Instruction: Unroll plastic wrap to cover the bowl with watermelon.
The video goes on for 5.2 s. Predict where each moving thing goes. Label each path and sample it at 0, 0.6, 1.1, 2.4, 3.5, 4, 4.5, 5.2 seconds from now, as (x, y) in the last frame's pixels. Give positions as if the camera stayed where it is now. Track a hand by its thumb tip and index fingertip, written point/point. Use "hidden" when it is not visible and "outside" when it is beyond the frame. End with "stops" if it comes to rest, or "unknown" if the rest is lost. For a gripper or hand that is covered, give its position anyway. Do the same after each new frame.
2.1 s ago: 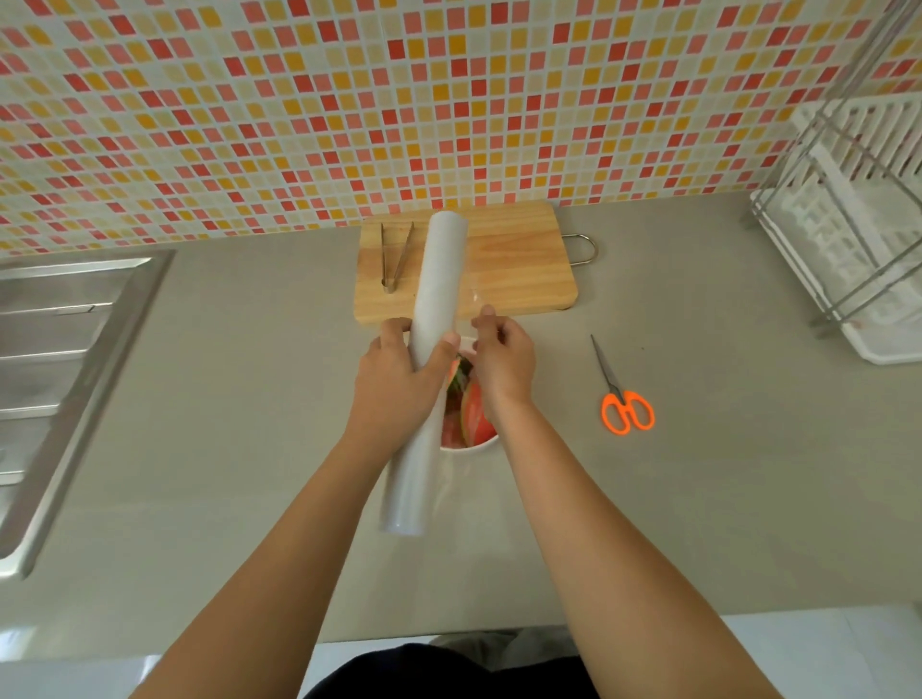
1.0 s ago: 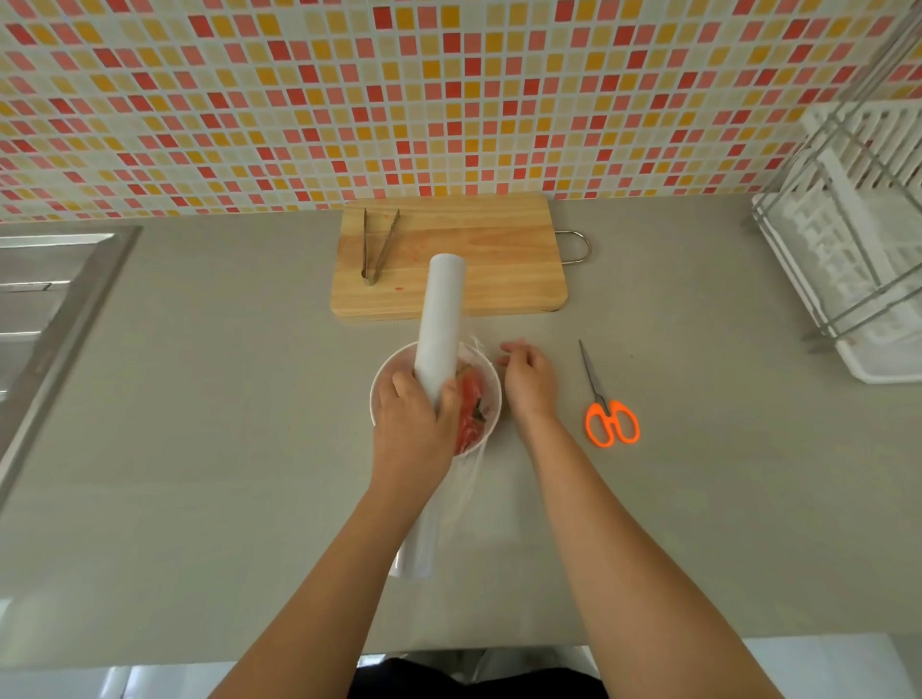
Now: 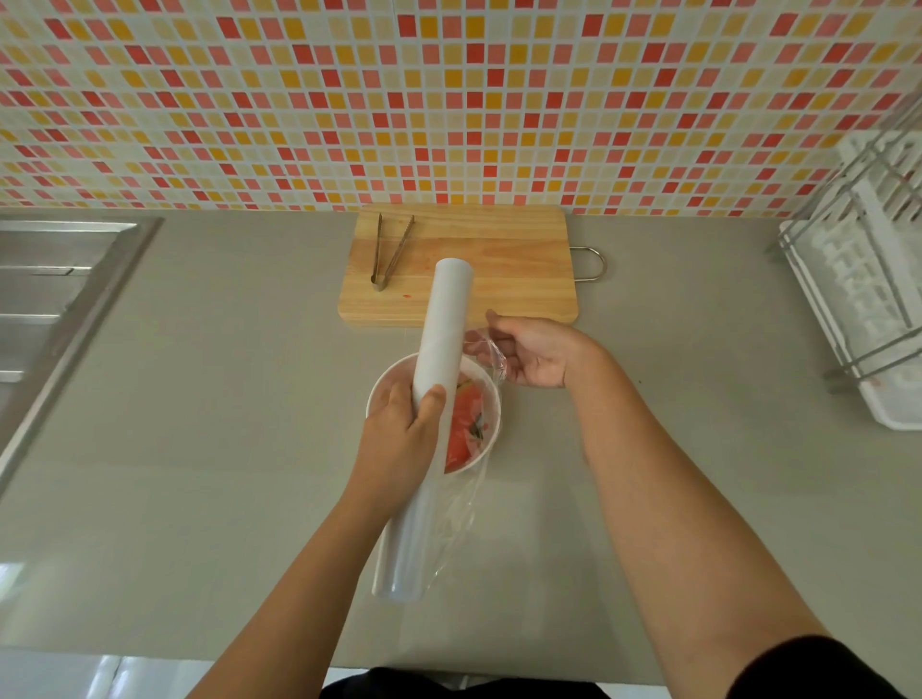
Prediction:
roll of plastic wrap: (428, 424) (430, 426) (429, 430) (436, 450) (437, 447) (412, 447) (410, 448) (401, 438)
left hand: (433, 385)/(433, 366) (438, 386)/(444, 380) (446, 390)/(429, 365) (463, 414)/(417, 408) (464, 412)/(412, 400) (442, 407)/(386, 389) (420, 438)/(409, 407) (402, 471)/(373, 463)
right hand: (484, 313)/(467, 338) (475, 319)/(477, 323) (487, 321)/(493, 304) (515, 403)/(498, 439) (492, 370)/(472, 361) (492, 372)/(477, 398) (496, 373)/(480, 381) (496, 372)/(482, 383)

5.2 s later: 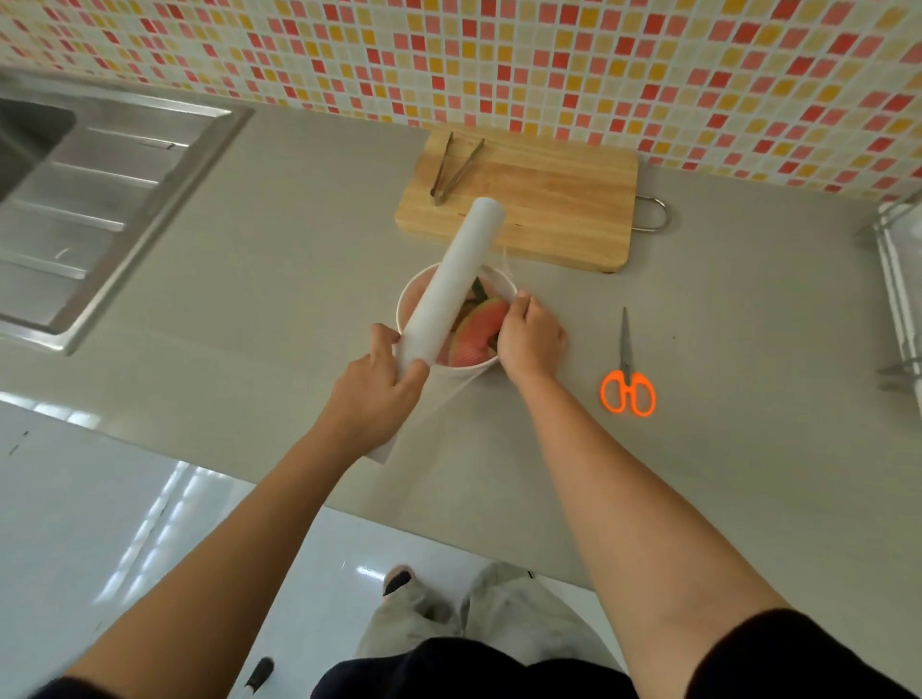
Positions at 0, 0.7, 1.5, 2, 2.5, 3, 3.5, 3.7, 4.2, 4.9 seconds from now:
roll of plastic wrap: (428, 327) (429, 326) (428, 323) (428, 326) (417, 323) (384, 315) (377, 313) stops
left hand: (422, 354)/(399, 345) (417, 354)/(403, 334) (418, 355)/(384, 325) (430, 360)/(393, 349) (408, 354)/(392, 363) (394, 339)/(355, 351) (369, 331)/(348, 352) (367, 332)/(337, 349) (377, 338)/(340, 360) (386, 341)/(342, 351)
right hand: (530, 294)/(514, 307) (465, 414)/(456, 397) (455, 429)/(449, 430) (530, 382)/(540, 372) (525, 318)/(506, 312) (526, 316)/(499, 321) (526, 314)/(498, 321) (525, 312)/(504, 316) (529, 310)/(506, 318) (530, 281)/(506, 301)

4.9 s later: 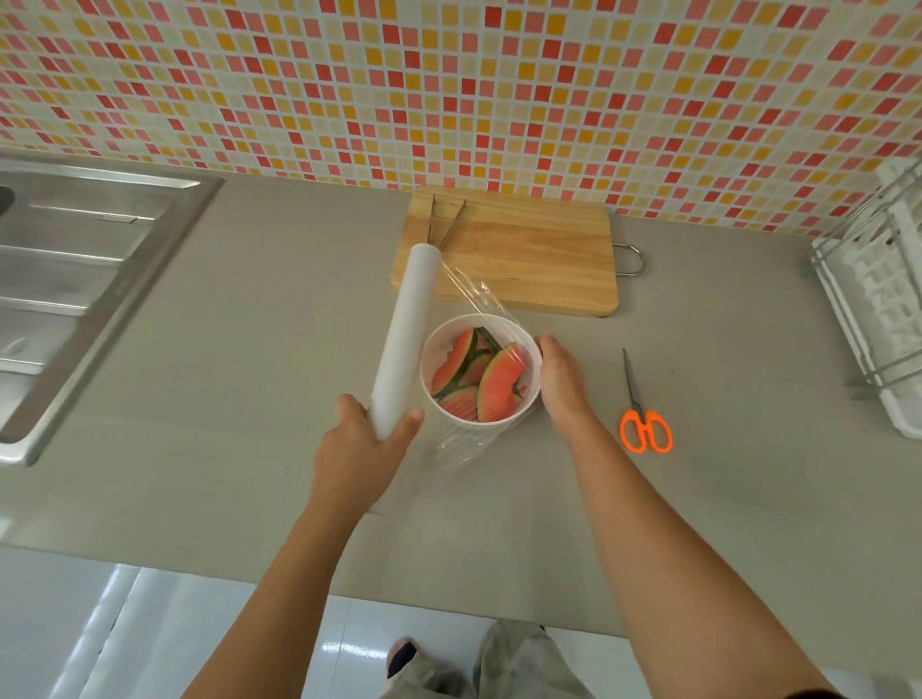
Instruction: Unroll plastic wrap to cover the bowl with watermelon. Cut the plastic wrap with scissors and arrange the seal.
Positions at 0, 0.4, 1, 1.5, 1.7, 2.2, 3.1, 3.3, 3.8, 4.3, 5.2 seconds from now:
roll of plastic wrap: (395, 376) (395, 373) (394, 373) (395, 375) (392, 385) (380, 387) (383, 368) (383, 366) stops
orange-handled scissors: (640, 411) (640, 411) (640, 411) (640, 411) (640, 411) (640, 411) (640, 411) (639, 407) (613, 382) (420, 522) (367, 539)
left hand: (414, 410)/(366, 425) (406, 401)/(373, 412) (402, 401)/(381, 428) (384, 400)/(383, 424) (389, 404)/(377, 423) (375, 415)/(374, 434) (376, 411)/(381, 401) (375, 411)/(382, 401) (379, 405)/(385, 399) (371, 402)/(379, 400) (370, 399)/(379, 396)
right hand: (540, 333)/(516, 353) (510, 315)/(505, 319) (532, 318)/(534, 308) (577, 326)/(569, 324) (542, 360)/(517, 362) (545, 350)/(525, 352) (583, 359)/(574, 371) (627, 428)/(658, 416) (596, 407)/(603, 386) (392, 550)/(406, 523) (343, 558)/(353, 556)

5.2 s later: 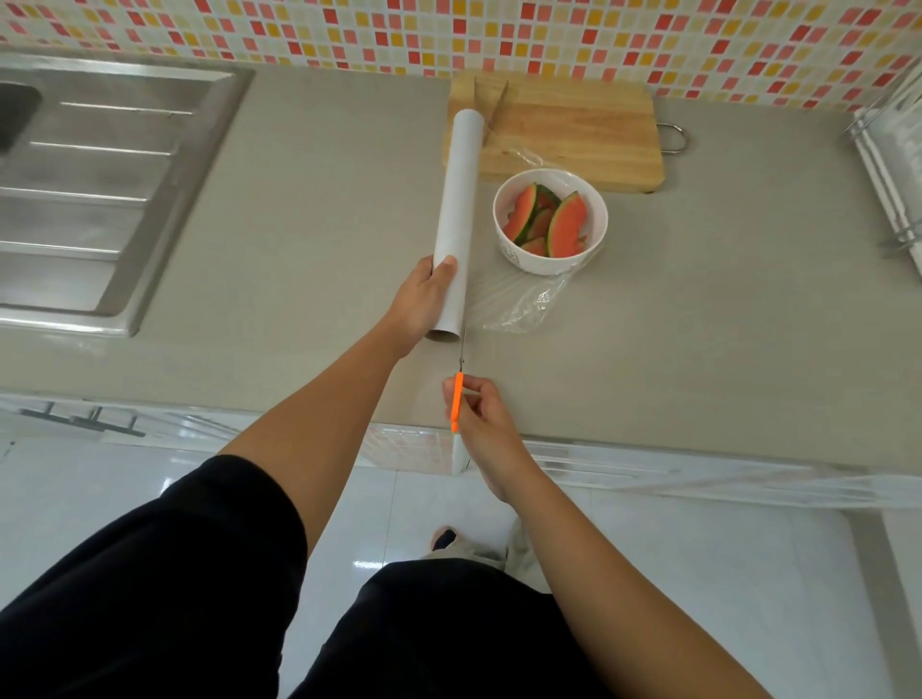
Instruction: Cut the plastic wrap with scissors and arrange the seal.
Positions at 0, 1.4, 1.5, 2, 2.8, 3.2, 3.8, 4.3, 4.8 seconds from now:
roll of plastic wrap: (455, 223) (457, 230) (458, 229) (459, 239) (461, 246) (455, 254) (442, 264) (422, 267) (409, 270)
orange-handled scissors: (460, 373) (462, 340) (464, 331) (471, 312) (475, 249) (472, 232) (466, 213) (452, 196) (445, 186)
left hand: (448, 257)/(449, 263) (447, 259)/(451, 262) (446, 258)/(452, 260) (440, 252)/(449, 253) (443, 265)/(452, 261) (437, 270)/(445, 262) (416, 273)/(432, 272) (391, 265)/(411, 269) (375, 267)/(394, 269)
right hand: (443, 387)/(447, 390) (445, 341)/(450, 350) (446, 334)/(450, 343) (451, 304)/(453, 311) (458, 249)/(463, 262) (456, 230)/(458, 245) (450, 211)/(452, 232) (438, 191)/(433, 217) (431, 182)/(427, 194)

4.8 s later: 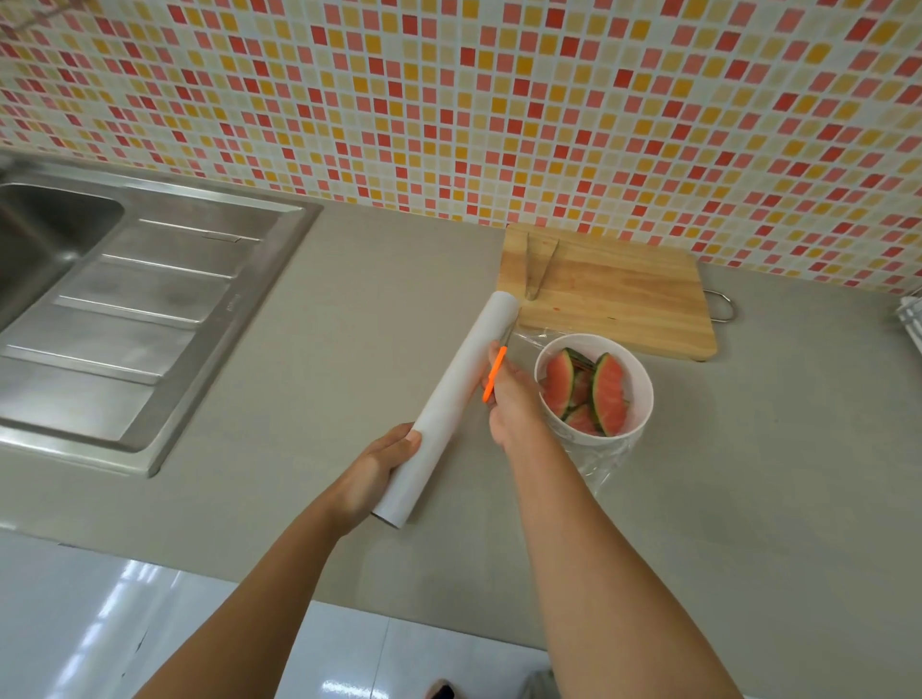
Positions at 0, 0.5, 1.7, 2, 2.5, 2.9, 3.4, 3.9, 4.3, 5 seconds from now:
roll of plastic wrap: (445, 406) (406, 407) (378, 387) (374, 388) (367, 381) stops
white bowl of watermelon slices: (594, 388) (594, 388) (594, 388) (594, 388) (594, 388) (587, 402) stops
orange-handled scissors: (501, 350) (500, 339) (425, 416) (439, 425) stops
left hand: (424, 437)/(441, 435) (369, 441)/(396, 446) (370, 425)/(338, 405) (421, 405)/(382, 366) (505, 381)/(516, 393) (520, 340)/(526, 348) (536, 339)/(541, 374) (523, 354)/(508, 369) (508, 355)/(492, 372) (561, 339)/(533, 365)
right hand: (487, 344)/(482, 356) (488, 335)/(487, 354) (420, 425)/(435, 415) (461, 392)/(468, 383) (653, 337)/(631, 360) (670, 391)/(615, 414) (626, 334)/(603, 380) (628, 332)/(626, 358) (650, 338)/(644, 348) (639, 331)/(614, 360)

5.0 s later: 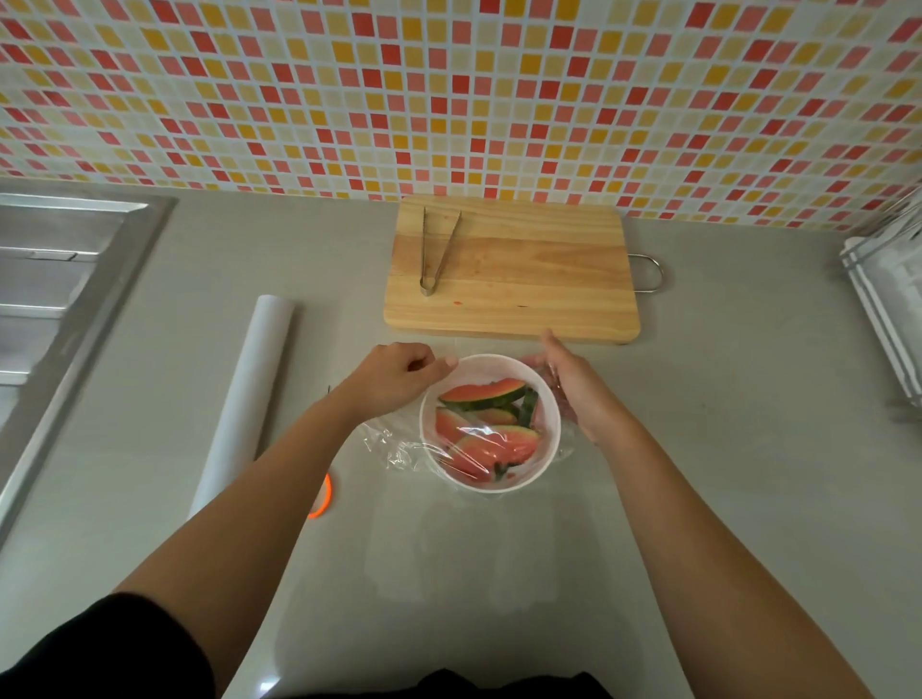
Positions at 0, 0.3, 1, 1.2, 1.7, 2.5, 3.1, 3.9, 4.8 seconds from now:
white bowl of watermelon slices: (490, 422) (490, 422) (490, 422) (490, 422) (490, 422) (493, 422) (493, 425) (494, 443) (491, 445)
left hand: (451, 352)/(423, 386) (447, 351)/(440, 371) (442, 344)/(436, 362) (441, 344)/(436, 363) (439, 344)/(435, 362) (440, 357)/(442, 378) (433, 393)/(436, 361) (409, 386)/(445, 385) (454, 364)/(455, 380)
right hand: (542, 330)/(513, 369) (545, 333)/(524, 349) (548, 331)/(524, 335) (549, 335)/(528, 340) (556, 327)/(530, 354) (546, 366)/(540, 367) (557, 378)/(553, 344) (587, 380)/(564, 403) (546, 388)/(547, 397)

